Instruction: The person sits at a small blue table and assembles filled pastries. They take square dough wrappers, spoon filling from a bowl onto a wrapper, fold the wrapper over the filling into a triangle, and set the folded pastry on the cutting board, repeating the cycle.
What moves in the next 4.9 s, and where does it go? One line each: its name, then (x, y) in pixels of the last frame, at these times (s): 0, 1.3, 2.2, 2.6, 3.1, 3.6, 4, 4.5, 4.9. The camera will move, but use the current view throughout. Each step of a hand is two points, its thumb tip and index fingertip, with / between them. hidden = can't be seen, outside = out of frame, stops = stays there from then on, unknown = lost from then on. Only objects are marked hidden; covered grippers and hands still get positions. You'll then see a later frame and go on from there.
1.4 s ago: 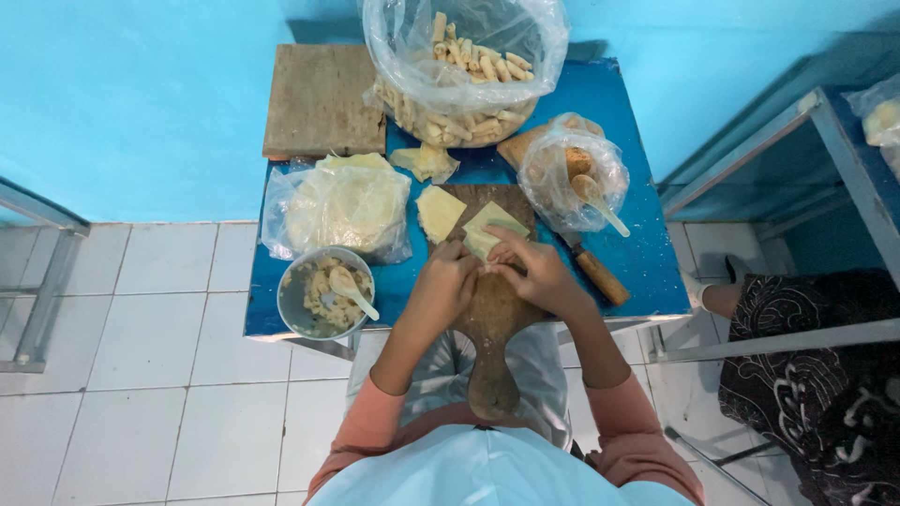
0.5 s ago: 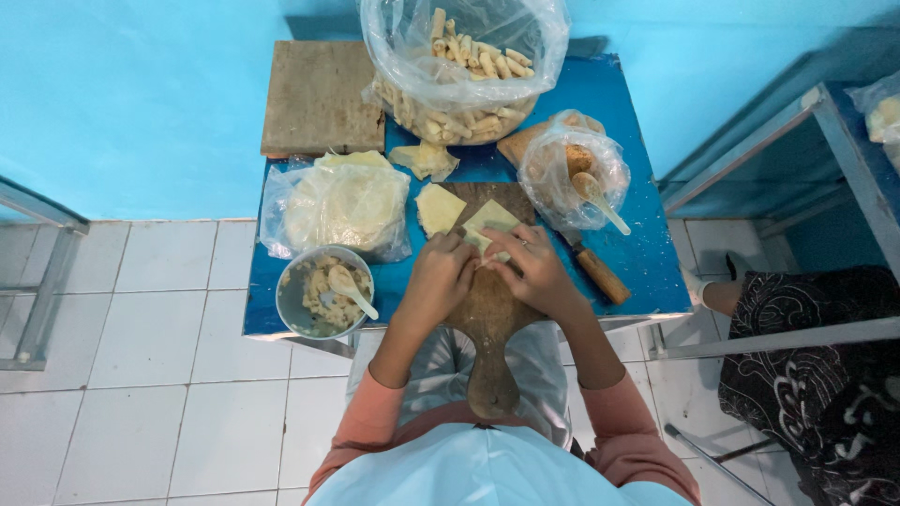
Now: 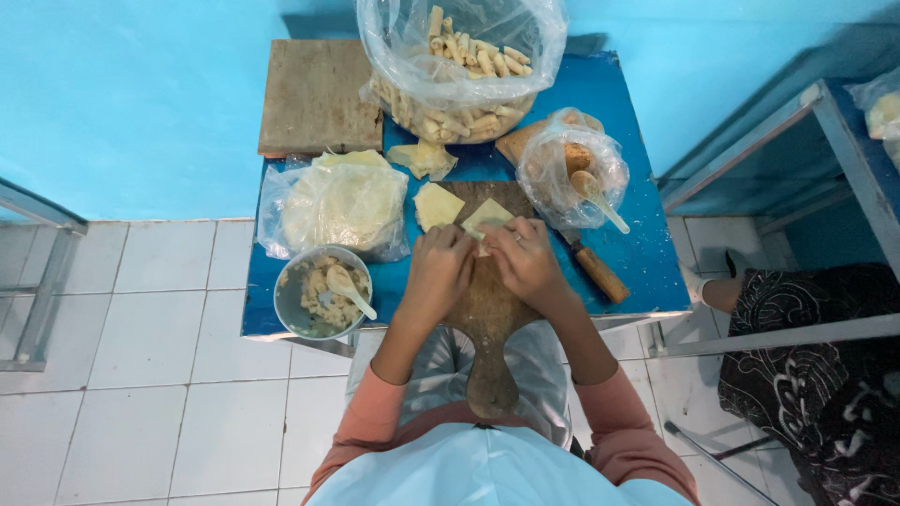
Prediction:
dough wrapper: (480, 240) (485, 274) (516, 239) (509, 271) (519, 281) hidden hidden hidden hidden
dough wrapper: (477, 241) (477, 241) (488, 264) (479, 249) (488, 259) stops
white plastic spoon: (598, 198) (598, 198) (598, 198) (598, 198) (598, 198) (596, 192) (594, 187) (588, 186) (598, 178)
left hand: (471, 257)/(472, 248) (463, 275)/(472, 261) (486, 276)/(481, 245) (498, 280)/(498, 257) (493, 287)/(490, 264) (479, 283)/(475, 259) (470, 271)/(451, 243) (471, 269)/(459, 259) (465, 266)/(459, 241)
right hand: (491, 251)/(480, 229) (492, 286)/(484, 257) (526, 230)/(506, 171) (507, 258)/(492, 201) (532, 277)/(504, 219) (592, 167)/(617, 108) (612, 202)/(624, 169) (591, 188)/(591, 175) (643, 178)/(660, 157)

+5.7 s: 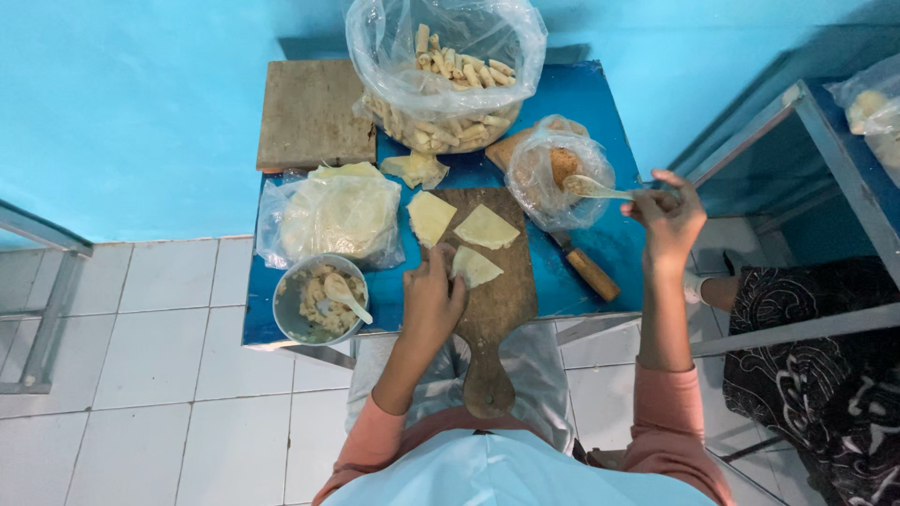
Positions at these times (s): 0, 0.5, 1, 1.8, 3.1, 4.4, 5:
white plastic spoon: (593, 190) (497, 260) (485, 266) (591, 197) (581, 190) stops
left hand: (461, 276)/(451, 249) (450, 271)/(440, 249) (450, 267)/(438, 250) (465, 279)/(457, 256) (467, 281)/(468, 274) stops
right hand: (639, 190)/(655, 170) (538, 251)/(544, 231) (524, 279)/(531, 274) (620, 215)/(650, 185) (481, 285)/(479, 253) (487, 279)/(475, 250) (488, 281)/(484, 262)

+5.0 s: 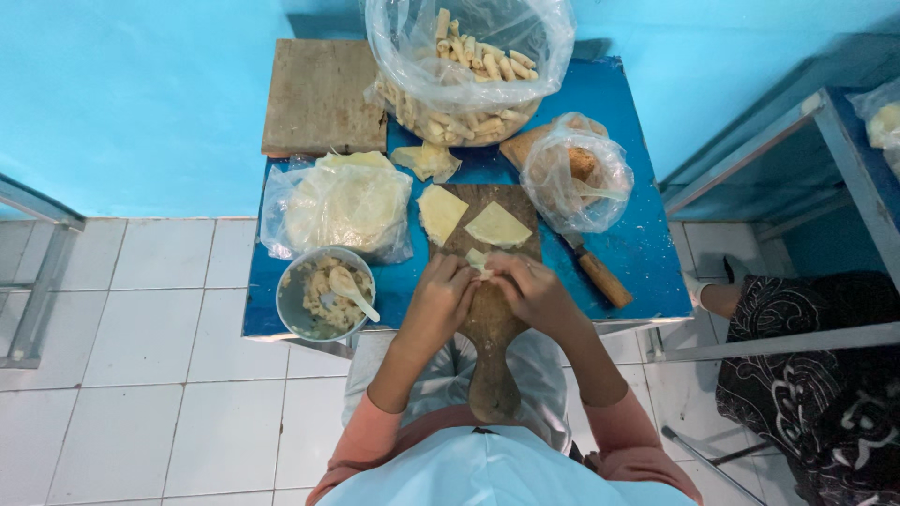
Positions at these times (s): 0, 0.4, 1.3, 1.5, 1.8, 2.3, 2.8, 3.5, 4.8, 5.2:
dough wrapper: (480, 266) (476, 263) (480, 267) (480, 266) (475, 262) (469, 253) (476, 252) (520, 257) hidden hidden
dough wrapper: (496, 225) (496, 225) (496, 225) (496, 225) (496, 225) (496, 225) (496, 225) (496, 225) (493, 234) (488, 279)
left hand: (475, 285)/(474, 275) (474, 283)/(474, 274) (472, 269)/(473, 264) (471, 268)/(471, 261) (466, 262)/(465, 256) (463, 260)/(462, 238) (475, 268)/(459, 232) (469, 256)/(451, 229) (468, 223)/(467, 203) (467, 280)/(465, 258)
right hand: (493, 279)/(490, 259) (488, 279)/(483, 259) (491, 262)/(467, 214) (490, 266)/(475, 220) (482, 276)/(475, 238) (481, 268)/(470, 234) (487, 260)/(491, 209) (525, 254)/(484, 206) (593, 182)/(604, 156) (647, 186)/(661, 169)

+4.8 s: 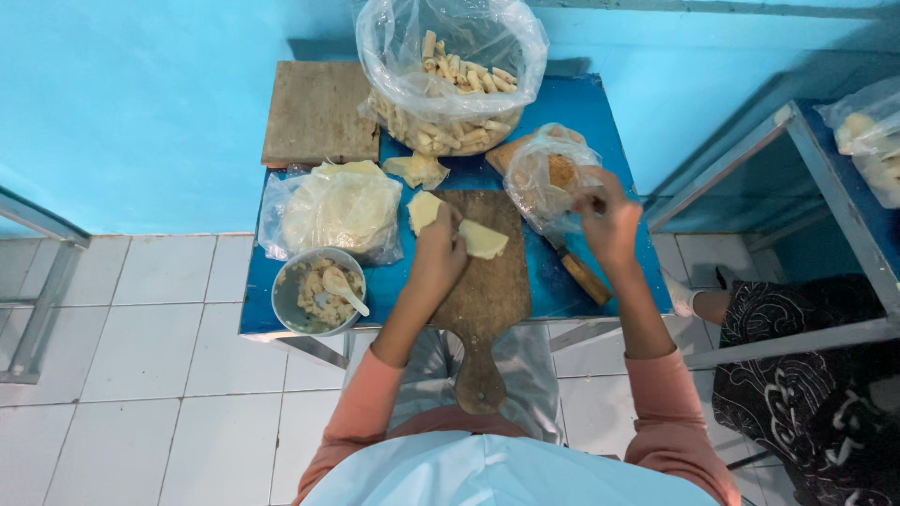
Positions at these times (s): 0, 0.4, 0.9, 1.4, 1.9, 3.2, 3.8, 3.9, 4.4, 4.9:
dough wrapper: (482, 240) (479, 283) (476, 290) (477, 293) (475, 292) (479, 290) (477, 291) (475, 290) (473, 286) (470, 282)
white plastic spoon: (577, 195) (588, 196) (535, 258) (496, 285) (484, 296) (585, 207) stops
left hand: (459, 231)/(457, 211) (459, 285)/(457, 265) (452, 293)/(443, 265) (454, 293)/(443, 265) (446, 286)/(448, 281) (471, 301)/(473, 291) (470, 308)/(471, 294) (473, 319)/(469, 298) (464, 293)/(465, 284) (466, 303)/(467, 293)
right hand: (579, 191)/(587, 165) (630, 194)/(643, 177) (578, 256)/(586, 234) (533, 296)/(539, 281) (524, 323)/(517, 317) (492, 299)/(508, 259) (499, 323)/(494, 278) (497, 313)/(490, 277) (484, 293)/(484, 247) (486, 296)/(475, 256)

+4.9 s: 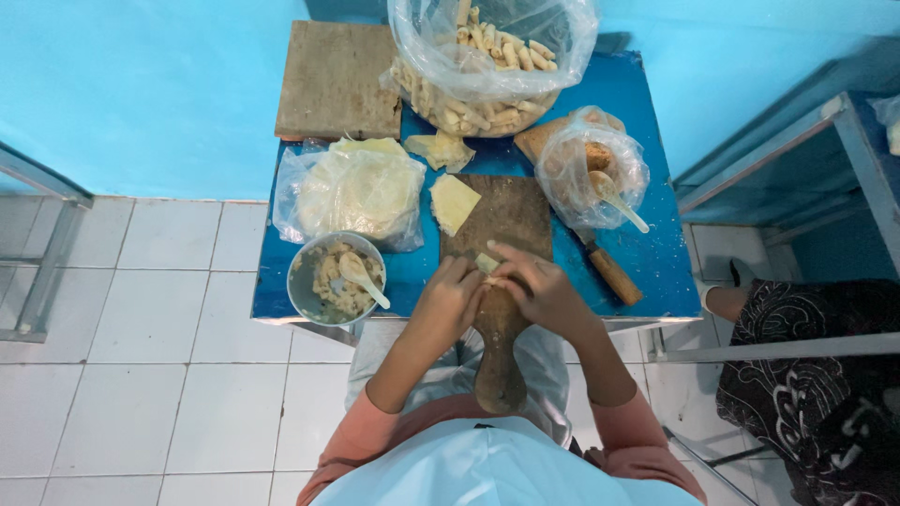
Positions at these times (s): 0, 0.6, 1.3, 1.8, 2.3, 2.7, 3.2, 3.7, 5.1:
dough wrapper: (487, 270) (490, 272) (482, 260) (491, 254) (533, 201) hidden hidden hidden hidden
small stack of dough wrappers: (453, 202) (453, 202) (453, 202) (453, 202) (453, 202) (452, 202) (458, 219) (491, 273) (491, 285)
left hand: (481, 291)/(482, 281) (478, 272)/(481, 266) (468, 267)/(473, 252) (489, 264)/(475, 228) (474, 264)/(455, 228) (466, 263)/(459, 245) (458, 258)/(457, 247) (486, 292)/(484, 282) (492, 289)/(481, 285)
right hand: (501, 284)/(493, 243) (500, 271)/(486, 237) (495, 265)/(481, 236) (505, 261)/(510, 209) (553, 204)/(523, 144) (458, 209)/(463, 152) (477, 227)/(478, 185) (510, 280)/(518, 241) (508, 290)/(523, 256)

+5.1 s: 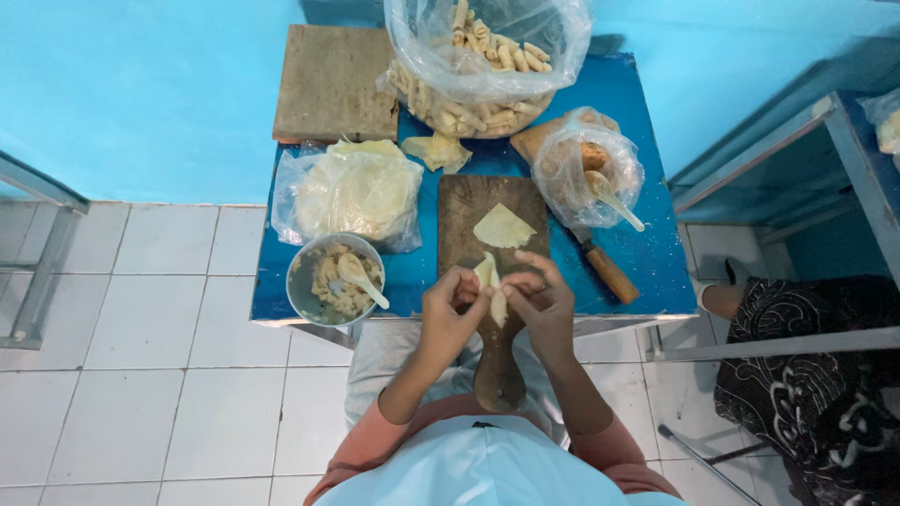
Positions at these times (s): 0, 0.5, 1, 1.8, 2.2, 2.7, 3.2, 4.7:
small stack of dough wrappers: (489, 285) (455, 267) (462, 271) (501, 257) (506, 254) (497, 264) (482, 254) (502, 261)
dough wrapper: hidden (546, 208) (494, 251) (499, 238) stops
bowl of paste with spoon: (335, 280) (335, 280) (335, 280) (335, 280) (335, 280) (335, 280) (338, 279) (436, 316)
left hand: (490, 290)/(479, 286) (450, 278)/(451, 265) (462, 280)/(459, 272) (485, 272)/(479, 248) (490, 274)/(493, 252) (449, 322)/(446, 306) (376, 326)/(270, 254) (471, 349)/(425, 366)
right hand: (506, 291)/(520, 257) (555, 228)/(553, 214) (516, 268)/(511, 250) (522, 260)/(537, 209) (523, 254)/(540, 211) (523, 266)/(538, 229) (485, 267)/(482, 232) (474, 375)/(459, 332)

